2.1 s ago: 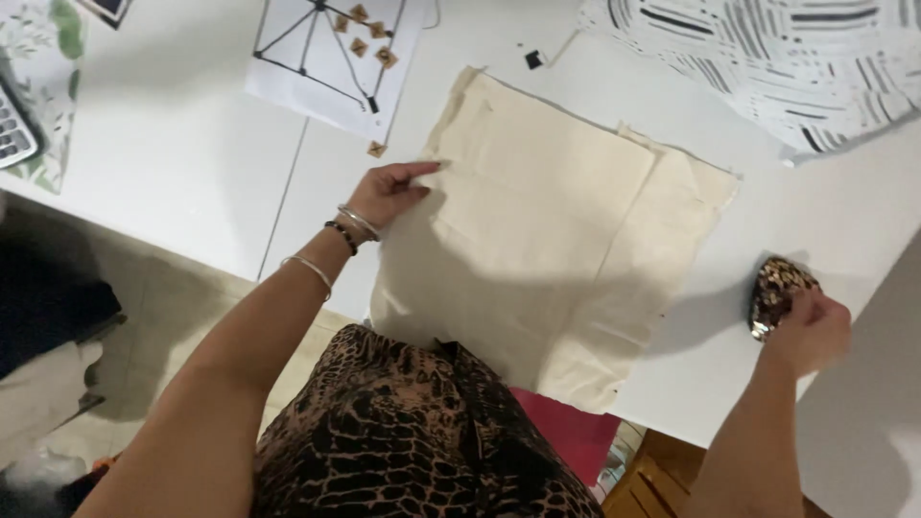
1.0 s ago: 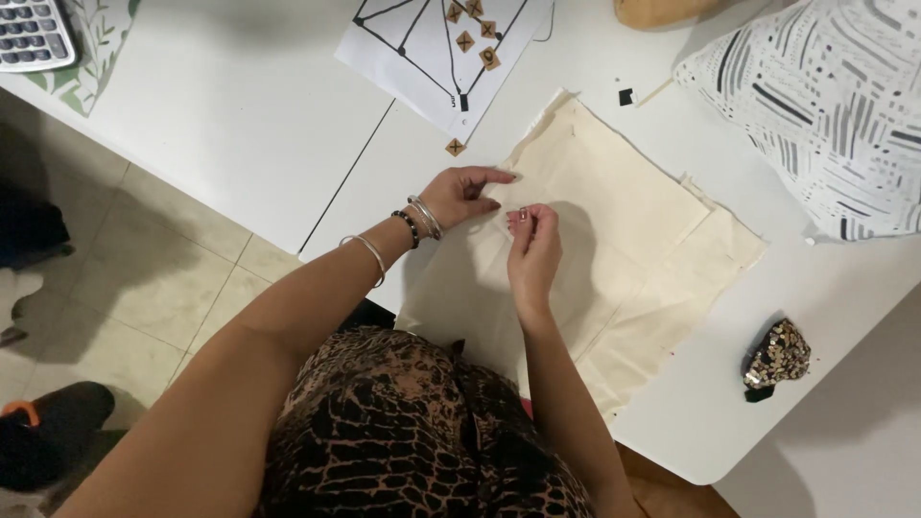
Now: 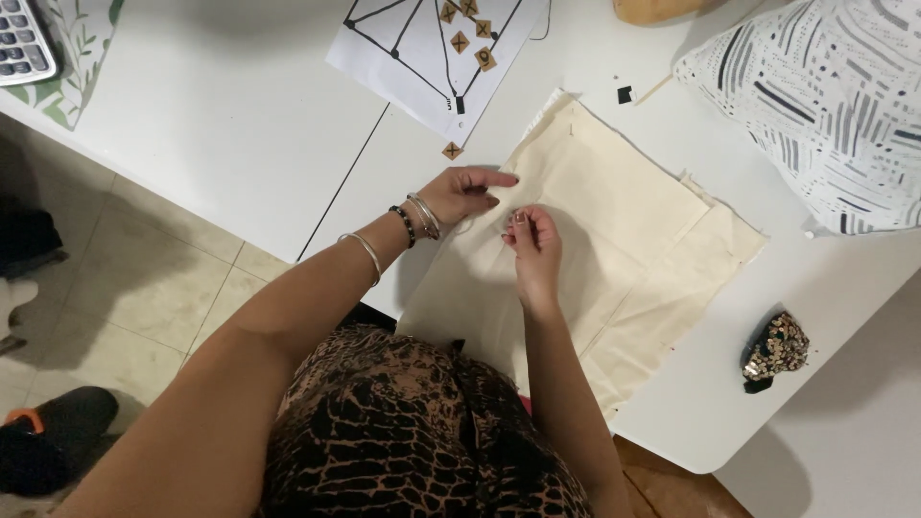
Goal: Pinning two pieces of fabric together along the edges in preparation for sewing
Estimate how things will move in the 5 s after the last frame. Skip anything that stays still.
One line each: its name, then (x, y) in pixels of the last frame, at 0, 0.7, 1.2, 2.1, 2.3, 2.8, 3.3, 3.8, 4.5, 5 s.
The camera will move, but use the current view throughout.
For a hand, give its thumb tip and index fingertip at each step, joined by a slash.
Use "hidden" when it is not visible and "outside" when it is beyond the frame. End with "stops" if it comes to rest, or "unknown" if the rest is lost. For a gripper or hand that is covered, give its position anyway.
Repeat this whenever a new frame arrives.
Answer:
cream layered fabric: (590, 265) (588, 263) (594, 258) (580, 263) (579, 261) (573, 271) (580, 264) (580, 266) (572, 260) (580, 264)
left hand: (495, 199)/(511, 176) (494, 203)/(508, 180) (455, 255)/(453, 216) (409, 315)/(413, 301) (406, 296)/(416, 294) (402, 291)/(419, 287) (428, 298)/(422, 279) (414, 304)/(407, 288) (410, 292)/(407, 271) (415, 288)/(411, 275)
right hand: (523, 215)/(517, 214) (516, 212)/(516, 213) (490, 230)/(518, 209) (452, 341)/(450, 327) (451, 346)/(448, 332) (448, 356)/(435, 331) (466, 339)/(490, 294) (472, 339)/(499, 297) (478, 326)/(499, 295) (430, 318)/(432, 284)

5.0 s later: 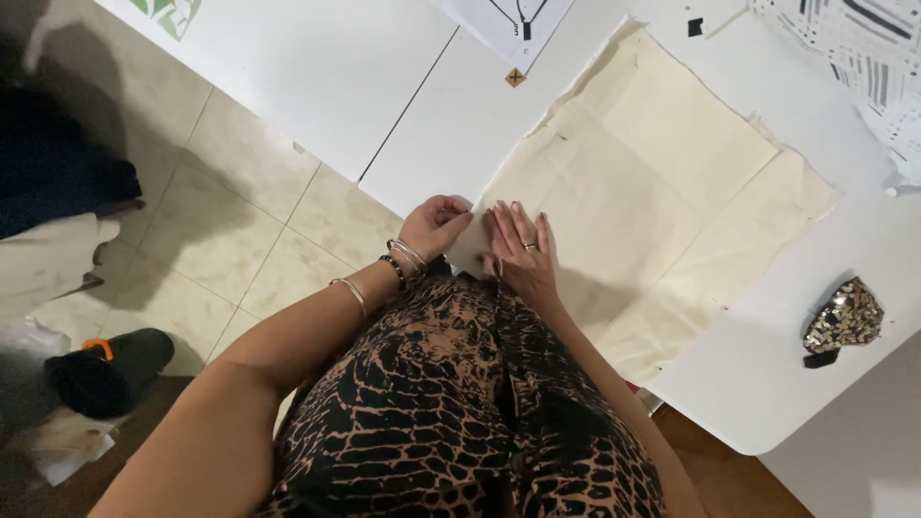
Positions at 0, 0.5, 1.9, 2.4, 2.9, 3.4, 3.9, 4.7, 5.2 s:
cream layered fabric: (639, 204) (643, 209) (648, 222) (664, 242) (658, 238) (655, 234) (644, 235) (653, 235) (643, 212)
pale-headed sewing pin: hidden hidden hidden (549, 283) (529, 282) (535, 289) (524, 289) (534, 286) (506, 214)
left hand: (470, 219)/(466, 209) (468, 221)/(461, 207) (481, 232)/(476, 222) (495, 262)/(488, 252) (498, 272)/(492, 264) (491, 279)/(491, 274) (493, 286)/(487, 283) (489, 278)/(485, 263) (466, 257)/(449, 249)
right hand: (483, 250)/(489, 212) (492, 262)/(498, 224) outside/(920, 337) (539, 270)/(538, 269) (510, 275)/(516, 274) (517, 282)/(519, 282) (507, 288)/(508, 286) (504, 291)/(519, 271) (522, 308)/(533, 290)

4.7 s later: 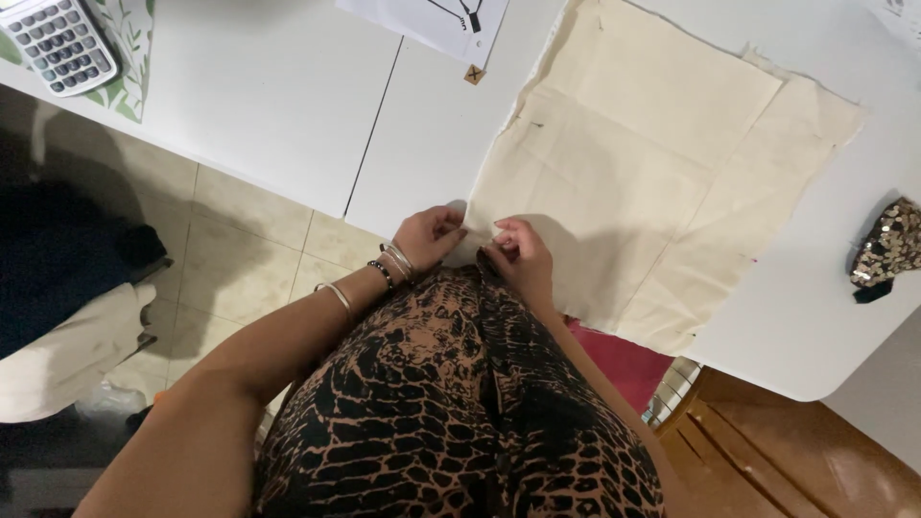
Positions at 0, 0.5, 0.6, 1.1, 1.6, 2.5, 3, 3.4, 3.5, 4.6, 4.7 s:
cream layered fabric: (653, 176) (637, 148) (628, 128) (592, 127) (578, 155) (610, 151) (628, 160) (623, 167) (622, 165) (614, 159) (611, 150)
pale-headed sewing pin: (489, 237) (449, 156) stops
red-headed sewing pin: hidden hidden hidden hidden hidden hidden (491, 215) (490, 221) (489, 220) (406, 148) (406, 148)
left hand: (468, 235)/(465, 220) (431, 211)/(416, 204) (408, 189)/(400, 195) (428, 201)/(411, 210) (450, 204)/(431, 211) (464, 209)/(450, 225) (476, 223)/(464, 226) (485, 231)/(476, 231) (485, 231)/(476, 232) (468, 237)/(464, 236) (465, 239)/(456, 236)
right hand: (482, 248)/(498, 226) (508, 267)/(518, 247) (543, 267)/(558, 251) (595, 300)/(603, 292) (847, 278)/(856, 264) (801, 265)/(798, 251) (505, 204)/(504, 208) (495, 216)/(497, 214) (493, 216)/(495, 212) (503, 218)/(501, 209) (518, 235)/(516, 220)

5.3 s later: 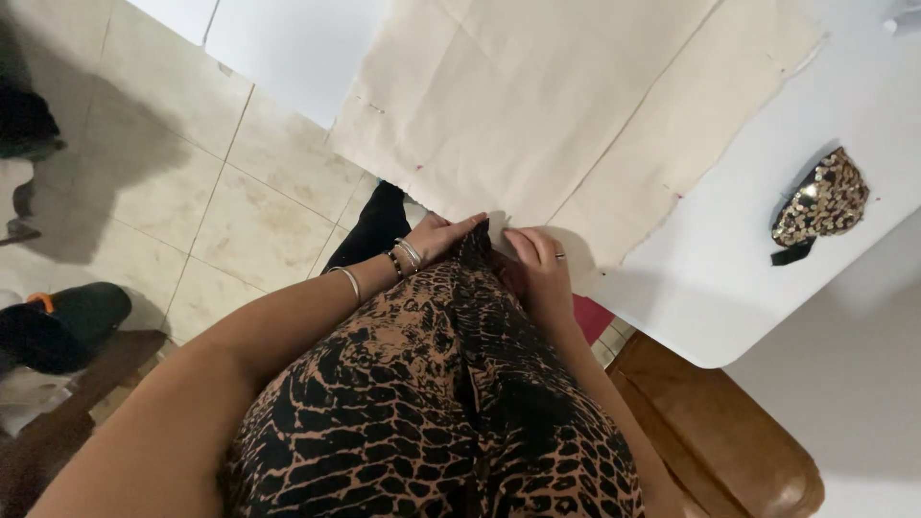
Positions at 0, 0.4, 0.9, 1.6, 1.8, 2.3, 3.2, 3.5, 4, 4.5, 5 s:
cream layered fabric: (573, 86) (557, 74) (519, 75) (519, 86) (515, 93) (509, 88) (552, 78) (553, 85) (551, 89) stops
left hand: (476, 222)/(462, 247) (472, 224)/(454, 223) (467, 228)/(440, 244) (440, 203)/(406, 225) (450, 216)/(436, 214) (443, 215)/(431, 214) (457, 220)/(449, 220) (461, 222)/(454, 219) stops
right hand: (505, 265)/(509, 234) (528, 261)/(528, 246) (846, 175)/(865, 170) (867, 217)/(869, 212) (832, 223)/(844, 217) (836, 220)/(838, 215) (521, 202)/(516, 199) (479, 204)/(481, 203) (473, 207)/(475, 206) (477, 199)/(479, 196) (473, 206)/(474, 208)

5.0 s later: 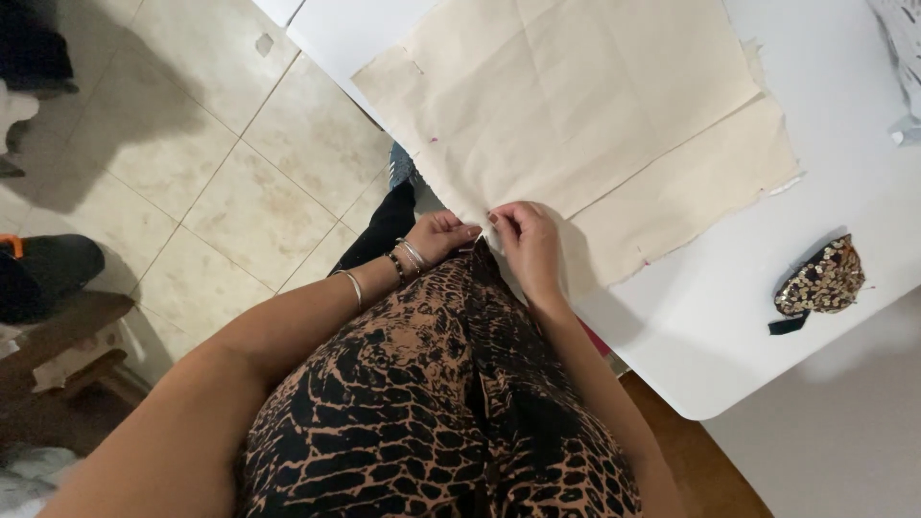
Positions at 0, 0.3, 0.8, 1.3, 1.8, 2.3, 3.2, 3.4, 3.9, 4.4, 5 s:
cream layered fabric: (576, 115) (584, 113) (580, 107) (559, 117) (569, 99) (575, 103) (613, 98) (573, 67) (520, 22) (576, 9) (610, 5)
dark-headed sewing pin: (491, 216) outside stops
left hand: (476, 235)/(472, 229) (474, 237)/(464, 237) (485, 244)/(480, 245) (477, 256)/(469, 259) (487, 244)/(470, 246) (480, 232)/(457, 238) (438, 99)/(404, 42) outside outside (629, 164)/(659, 143) (630, 168)/(657, 155)
right hand: (494, 216)/(494, 218) (515, 215)/(510, 203) (534, 307)/(553, 293) (545, 280)/(542, 283) (548, 287)/(545, 297) (572, 273)/(583, 267) (657, 267)/(662, 268) (575, 278)/(577, 274) (667, 226)/(684, 211) (665, 187)/(679, 173) (686, 170)/(687, 158)

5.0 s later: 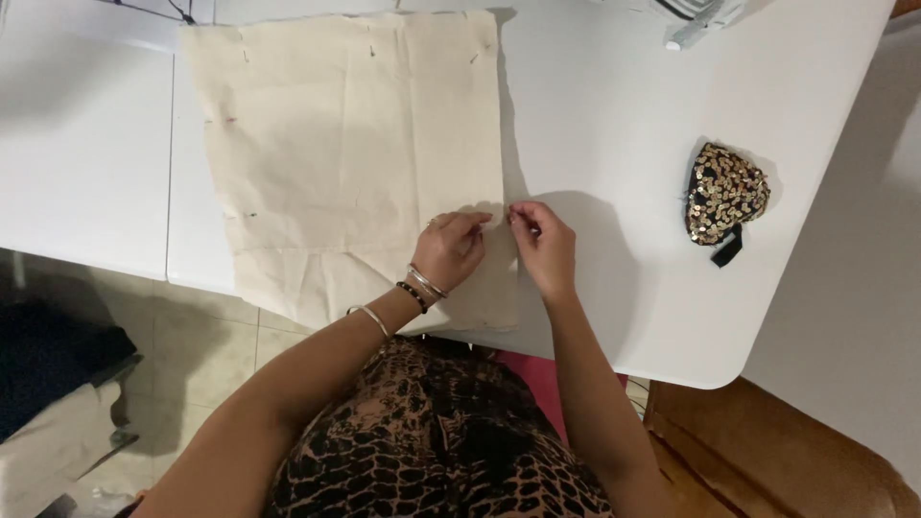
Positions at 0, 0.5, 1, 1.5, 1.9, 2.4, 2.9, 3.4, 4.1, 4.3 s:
cream layered fabric: (360, 176) (351, 166) (350, 167) (344, 163) (339, 167) (339, 173) (327, 183) stops
left hand: (479, 234)/(489, 218) (436, 220)/(434, 214) (464, 233)/(463, 223) (486, 237)/(490, 228) (490, 235)/(495, 228) (498, 237)/(499, 236) (464, 213)/(462, 185) (488, 261)/(503, 217) (490, 265)/(504, 221) (498, 243)/(503, 217)
right hand: (516, 217)/(514, 209) (497, 155)/(503, 139) (499, 128)/(506, 129) (506, 159)/(510, 159) (522, 182)/(524, 178) (524, 212)/(529, 200) (446, 251)/(451, 207) (566, 233)/(575, 210) (760, 180)/(760, 176) (769, 178)/(761, 171)

